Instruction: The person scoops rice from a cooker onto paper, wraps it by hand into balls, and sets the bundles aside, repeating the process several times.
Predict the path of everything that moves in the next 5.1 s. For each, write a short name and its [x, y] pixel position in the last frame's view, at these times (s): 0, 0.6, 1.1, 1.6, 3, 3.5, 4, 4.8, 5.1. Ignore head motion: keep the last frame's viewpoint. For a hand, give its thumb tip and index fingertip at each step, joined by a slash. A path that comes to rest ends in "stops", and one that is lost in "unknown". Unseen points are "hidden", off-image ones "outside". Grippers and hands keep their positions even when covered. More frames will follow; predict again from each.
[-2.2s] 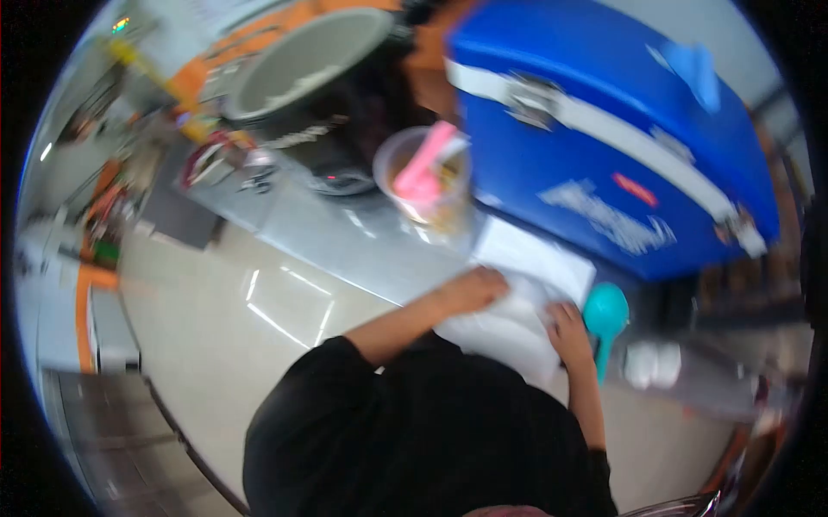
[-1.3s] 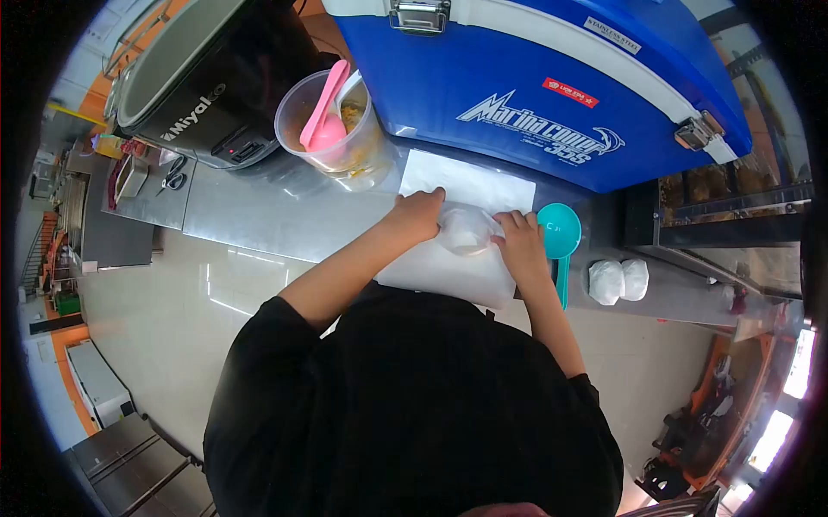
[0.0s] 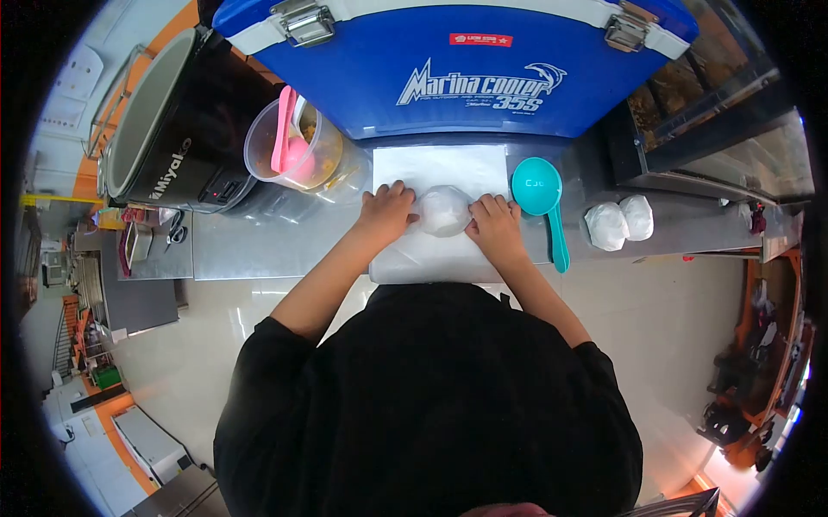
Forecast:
teal plastic scoop: [538, 191] [538, 191] [538, 191] [538, 191] [493, 143] [148, 106] [173, 145] [158, 115] [167, 107]
white paper-wrapped rice ball: [444, 211] [487, 191] [517, 214] [598, 195] [558, 178] stops
left hand: [408, 214]/[405, 198] [467, 220]/[437, 187] [517, 236]/[512, 184] [565, 240]/[572, 184] [122, 258]/[121, 229] [157, 207]/[117, 204] [190, 218]/[168, 210] [184, 216]/[198, 200] [184, 217]/[197, 201]
right hand: [475, 222]/[474, 213] [470, 189]/[495, 161] [526, 213]/[532, 191] [600, 203]/[620, 191] [455, 170]/[480, 134] [142, 89]/[134, 91] [168, 115]/[170, 124] [145, 90]/[147, 95] [161, 84]/[168, 93]

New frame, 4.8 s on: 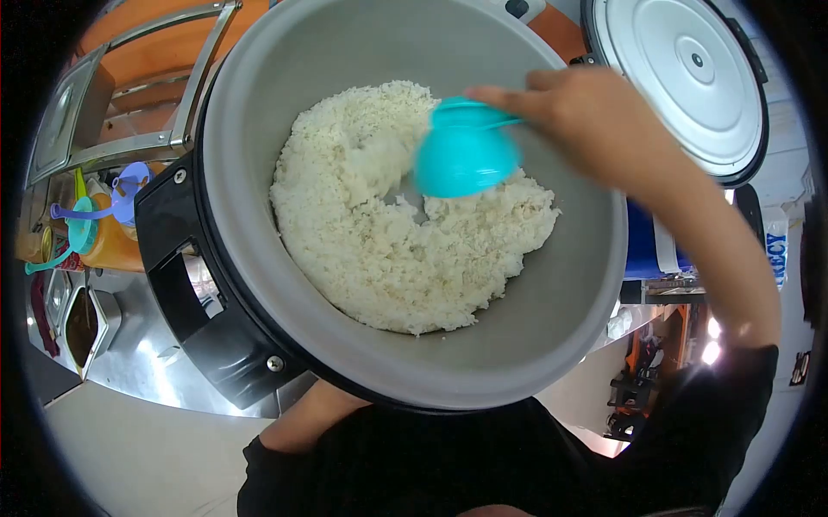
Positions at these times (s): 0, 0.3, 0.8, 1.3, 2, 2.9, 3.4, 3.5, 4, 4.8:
teal plastic scoop: [466, 153] [550, 198] [561, 217] [411, 209] [423, 211] [411, 90] [369, 156] [346, 174] [392, 281] [393, 254]
left hand: [406, 363]/[409, 329] [396, 362]/[395, 327] [394, 367]/[382, 323] [403, 371]/[384, 333] [400, 347]/[385, 329] [397, 354]/[383, 342] [404, 343]/[377, 333] [407, 344]/[380, 335] [410, 353]/[372, 350] [415, 363]/[365, 367]
right hand: [552, 112]/[496, 92] [586, 161]/[541, 156] [567, 150]/[560, 156] [467, 175]/[423, 157] [480, 174]/[411, 160] [473, 84]/[426, 58] [420, 160]/[400, 141] [402, 175]/[381, 156] [517, 305]/[461, 242] [493, 305]/[478, 249]

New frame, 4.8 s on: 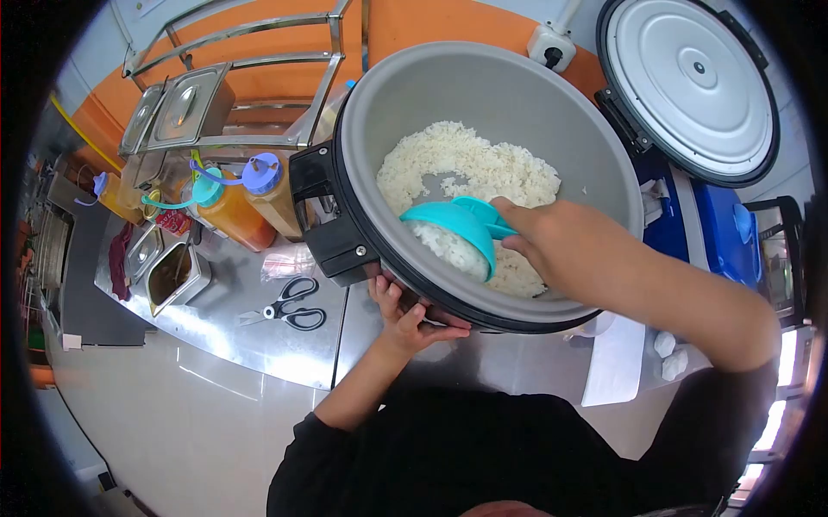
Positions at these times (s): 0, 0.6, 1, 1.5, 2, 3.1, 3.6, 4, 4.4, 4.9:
teal plastic scoop: [455, 230] [441, 196] [449, 171] [440, 215] [453, 232] [673, 178] [697, 331] [646, 371] [638, 355] [640, 354]
round portion of white rice: hidden hidden hidden [432, 254] [445, 276] [632, 127] [682, 316] [632, 367] hidden hidden
right hand: [515, 246]/[508, 216] [495, 202]/[481, 186] [494, 166]/[474, 138] [487, 215]/[474, 195] [521, 243]/[510, 220] [680, 234]/[671, 245] [702, 362]/[692, 366] [650, 390]/[645, 390] [640, 377]/[650, 354] [645, 378]/[646, 364]

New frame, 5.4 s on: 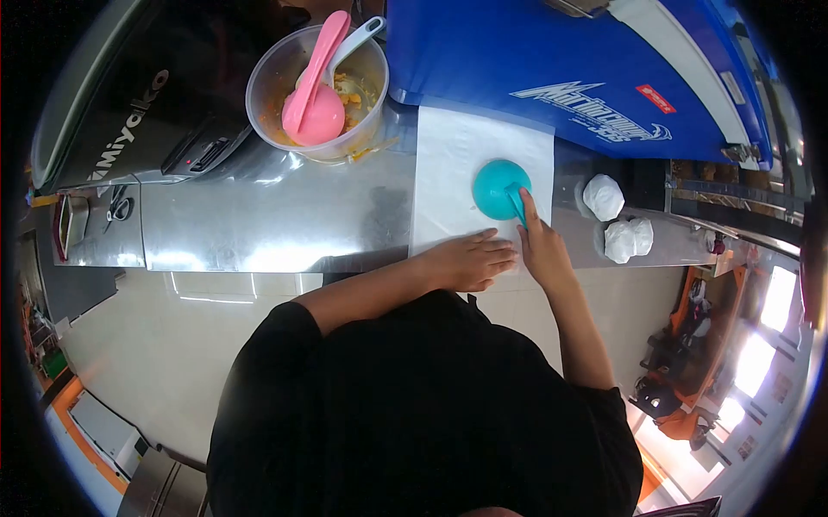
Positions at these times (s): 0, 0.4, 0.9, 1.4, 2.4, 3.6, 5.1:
teal plastic scoop: [502, 190] [499, 180] [522, 194] [502, 182] [542, 200] [506, 191] [591, 199]
left hand: [492, 284]/[512, 264] [485, 291]/[512, 265] [487, 288]/[510, 268] [484, 285]/[509, 266] [453, 204]/[466, 189] [494, 283]/[520, 263] [445, 172]/[433, 174]
right hand: [522, 230]/[526, 190] [520, 221]/[527, 176] [548, 229]/[549, 201] [540, 211]/[523, 184] [537, 236]/[564, 204] [527, 226]/[548, 183] [569, 220]/[576, 208]

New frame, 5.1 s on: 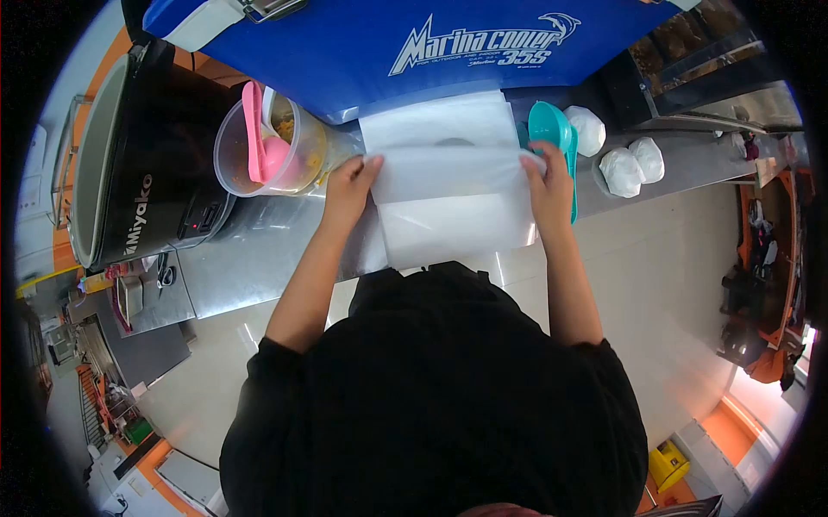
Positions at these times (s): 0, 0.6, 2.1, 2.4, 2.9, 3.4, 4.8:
white wrapping paper sheet: [452, 174] [454, 160] [455, 170] [455, 165] [456, 171] [454, 171] [517, 208]
round portion of white rice: [454, 143] [454, 143] [454, 143] [454, 143] [454, 143] [455, 174] hidden
left hand: [381, 167]/[376, 172] [435, 121]/[449, 100] [423, 198]/[423, 181] [423, 173]/[418, 151] [421, 190]/[424, 187] [419, 184]/[415, 165] [524, 247]/[530, 197]
right hand: [525, 164]/[527, 149] [456, 182]/[449, 153] [503, 187]/[495, 174] [489, 159]/[488, 144] [493, 178]/[493, 171] [492, 188]/[489, 174] [547, 233]/[552, 206]

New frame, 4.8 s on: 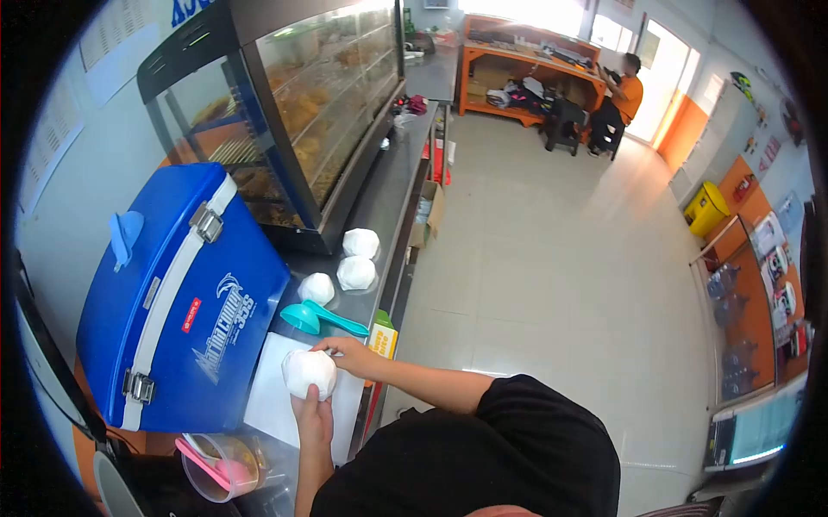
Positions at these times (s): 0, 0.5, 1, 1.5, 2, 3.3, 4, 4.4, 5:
teal plastic scoop: [304, 317] [304, 317] [304, 317] [304, 317] [304, 317] [304, 317] [312, 269] [100, 397] [154, 503]
white wrapping paper sheet: [309, 374] [346, 370] [372, 219] [367, 222] [367, 222] [367, 222] hidden hidden hidden
left hand: [314, 386]/[301, 364] [364, 381]/[322, 362] [296, 384]/[272, 376] [288, 382]/[262, 370] [296, 426]/[281, 410] [293, 433]/[282, 422] outside unknown
right hand: [326, 365]/[312, 353] [342, 379]/[343, 358] [360, 214]/[380, 199] [413, 228]/[414, 222] [494, 395]/[492, 402] [422, 302]/[418, 298] [321, 294]/[327, 293] [119, 430]/[125, 419] [131, 495]/[133, 497]

